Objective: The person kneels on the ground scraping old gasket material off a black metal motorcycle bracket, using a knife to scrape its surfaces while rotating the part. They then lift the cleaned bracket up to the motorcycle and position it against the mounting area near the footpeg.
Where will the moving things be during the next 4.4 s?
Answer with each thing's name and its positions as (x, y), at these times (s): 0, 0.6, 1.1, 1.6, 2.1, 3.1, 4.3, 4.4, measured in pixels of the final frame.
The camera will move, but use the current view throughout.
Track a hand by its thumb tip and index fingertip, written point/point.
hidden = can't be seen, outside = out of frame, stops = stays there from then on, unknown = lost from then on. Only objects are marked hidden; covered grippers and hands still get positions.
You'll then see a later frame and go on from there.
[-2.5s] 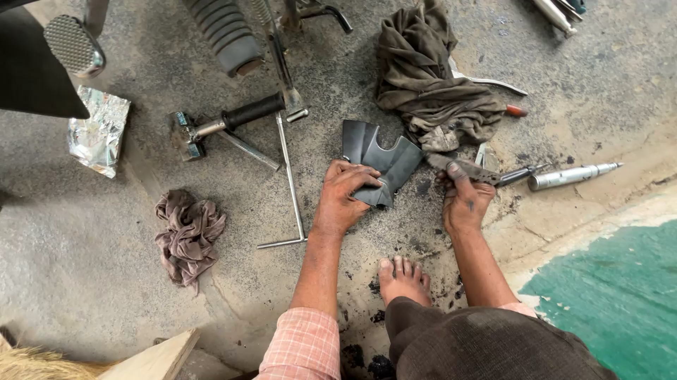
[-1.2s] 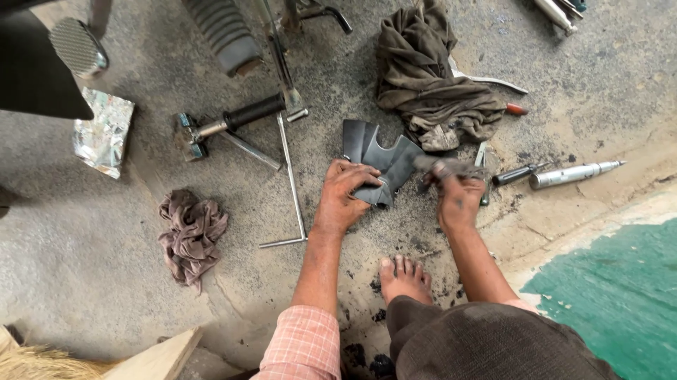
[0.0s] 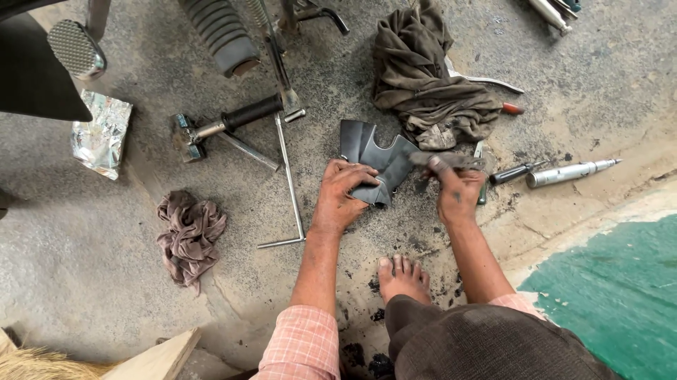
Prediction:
flat metal knife blade: (446, 160) (447, 156) (442, 156) (449, 164) (450, 165) (419, 132) (419, 132) (420, 125)
left hand: (375, 197)/(376, 179) (363, 200)/(374, 180) (364, 198)/(375, 180) (381, 198)/(378, 181) (373, 198)/(376, 181) (372, 200)/(377, 181) (363, 201)/(376, 181) (360, 201)/(376, 181)
right hand: (435, 158)/(428, 159) (437, 157)/(436, 153) (430, 159)/(431, 153) (438, 163)/(436, 161) (441, 166)/(441, 163) (407, 138)/(410, 153) (408, 134)/(408, 142) (408, 133)/(408, 140)

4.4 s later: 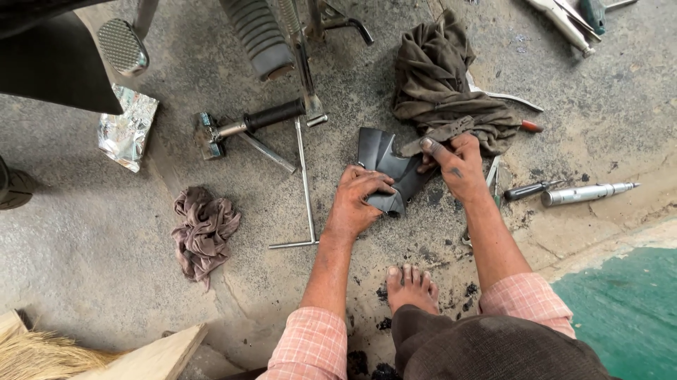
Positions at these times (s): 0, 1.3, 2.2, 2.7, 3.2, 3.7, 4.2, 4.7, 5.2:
flat metal knife blade: (438, 136) (461, 149) (447, 203) (443, 208) (442, 209) (441, 209) (443, 206) (453, 216) (513, 173)
left hand: (374, 208)/(391, 189) (379, 204)/(391, 188) (376, 209)/(389, 191) (374, 205)/(387, 190) (388, 211)/(387, 189) (372, 206)/(386, 189) (376, 207)/(385, 190) (388, 209)/(387, 189) (392, 207)/(388, 188)
right hand: (425, 143)/(424, 151) (460, 149)/(457, 148) (438, 206)/(435, 206) (434, 212)/(433, 210) (434, 213)/(433, 210) (432, 214)/(431, 210) (434, 209)/(434, 204) (445, 217)/(443, 216) (502, 163)/(511, 156)

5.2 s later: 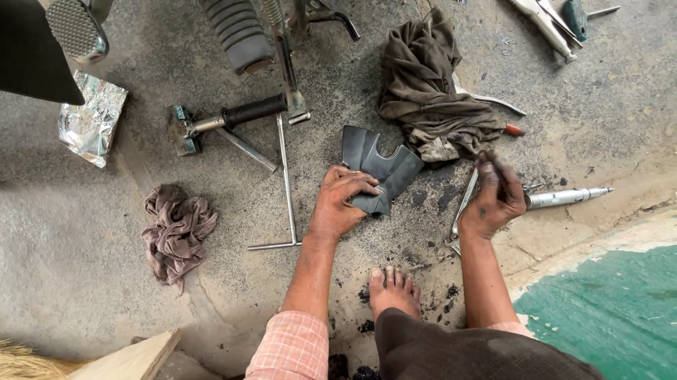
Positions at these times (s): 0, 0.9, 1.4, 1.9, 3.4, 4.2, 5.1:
black metal motorcycle bracket: (379, 170) (383, 169) (382, 167) (376, 138) (396, 160) (396, 166) (380, 155)
flat metal knife blade: (500, 177) (477, 216) (466, 216) (469, 216) (491, 172) (487, 180) (462, 147)
left hand: (380, 209)/(377, 189) (382, 205)/(380, 187) (384, 197)/(380, 184) (361, 141)/(352, 135) (382, 149)/(378, 135) (413, 155)/(384, 147) (346, 143)/(376, 114)
right hand: (489, 167)/(499, 161) (471, 213)/(476, 202) (479, 217)/(482, 210) (482, 220)/(482, 211) (490, 176)/(506, 166) (478, 187)/(490, 178) (450, 151)/(463, 139)

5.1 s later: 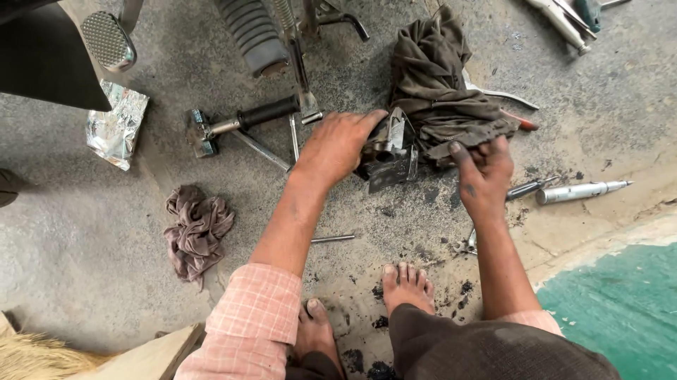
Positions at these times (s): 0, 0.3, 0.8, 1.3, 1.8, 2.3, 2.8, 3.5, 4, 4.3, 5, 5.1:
black metal motorcycle bracket: (386, 151) (387, 150) (386, 153) (379, 154) (374, 141) (374, 143) (373, 143) (368, 142) (365, 130) stops
flat metal knife blade: (469, 141) (460, 138) (463, 151) (451, 164) (433, 155) (427, 152) (424, 158) (434, 151) (424, 150) (420, 151) (438, 150) (428, 144)
left hand: (351, 140)/(382, 110) (350, 137)/(379, 113) (355, 143)/(379, 121) (370, 143)/(385, 125) (366, 130)/(379, 114) (367, 127)/(380, 117) (366, 130)/(382, 119) (367, 129)/(378, 116) (351, 115)/(377, 102) (344, 114)/(371, 94) (336, 119)/(370, 96) (335, 115)/(370, 94)
right hand: (457, 146)/(469, 133) (446, 142)/(461, 135) (449, 154)/(461, 149) (443, 168)/(451, 161) (425, 159)/(434, 155) (419, 154)/(422, 152) (407, 165)/(414, 160) (426, 153)/(434, 147) (414, 149)/(417, 149) (415, 152)/(422, 147) (430, 149)/(438, 143) (419, 144)/(427, 141)

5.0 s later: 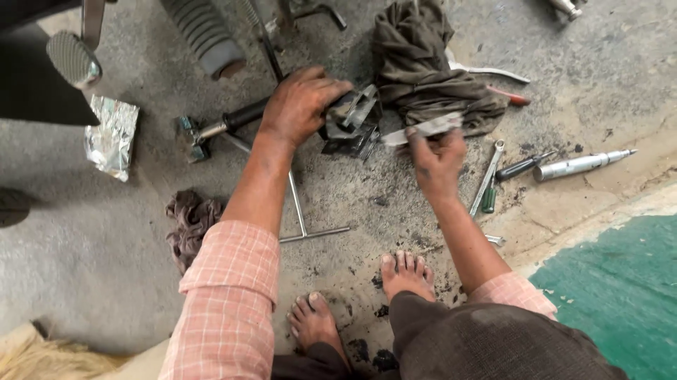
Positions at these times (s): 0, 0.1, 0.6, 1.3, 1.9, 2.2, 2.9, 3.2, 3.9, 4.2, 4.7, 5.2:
flat metal knife blade: (422, 130) (413, 124) (458, 140) (436, 152) (482, 159) (485, 179) (411, 133) (428, 117) (415, 118) (408, 118) (409, 135) (410, 129)
left hand: (318, 111)/(348, 83) (317, 107)/(348, 82) (324, 108)/(346, 82) (323, 103)/(348, 76) (318, 98)/(345, 76) (317, 103)/(344, 78) (321, 95)/(343, 74) (320, 94)/(345, 72) (328, 100)/(344, 76) (321, 107)/(345, 77) (317, 109)/(345, 79) (316, 111)/(346, 82)
right hand: (413, 129)/(421, 123) (403, 125)/(411, 122) (451, 135)/(460, 139) (433, 171)/(434, 153) (481, 165)/(486, 168) (487, 184)/(482, 182) (402, 130)/(406, 120) (418, 122)/(414, 120) (409, 123)/(412, 124) (404, 122)/(404, 120) (400, 137)/(398, 131) (398, 134)/(397, 135)

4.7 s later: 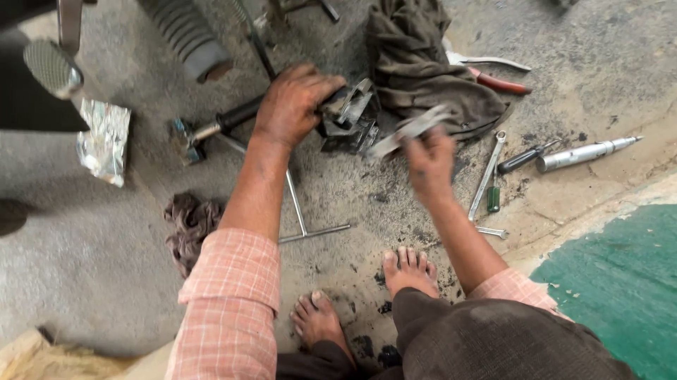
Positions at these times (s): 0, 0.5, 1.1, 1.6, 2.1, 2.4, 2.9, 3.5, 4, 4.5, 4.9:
flat metal knife blade: (409, 132) (410, 126) (394, 135) (417, 121) (420, 126) (392, 143) (402, 128) (478, 143) (461, 156) (509, 154) (498, 165)
right hand: (399, 135)/(397, 129) (397, 131)/(397, 133) (394, 136)/(389, 139) (406, 128)/(404, 126) (411, 134)/(409, 131) (393, 145)/(386, 144) (395, 129)/(397, 131) (472, 134)/(476, 129) (457, 165)/(461, 149) (509, 158)/(506, 152) (501, 173)/(495, 172)

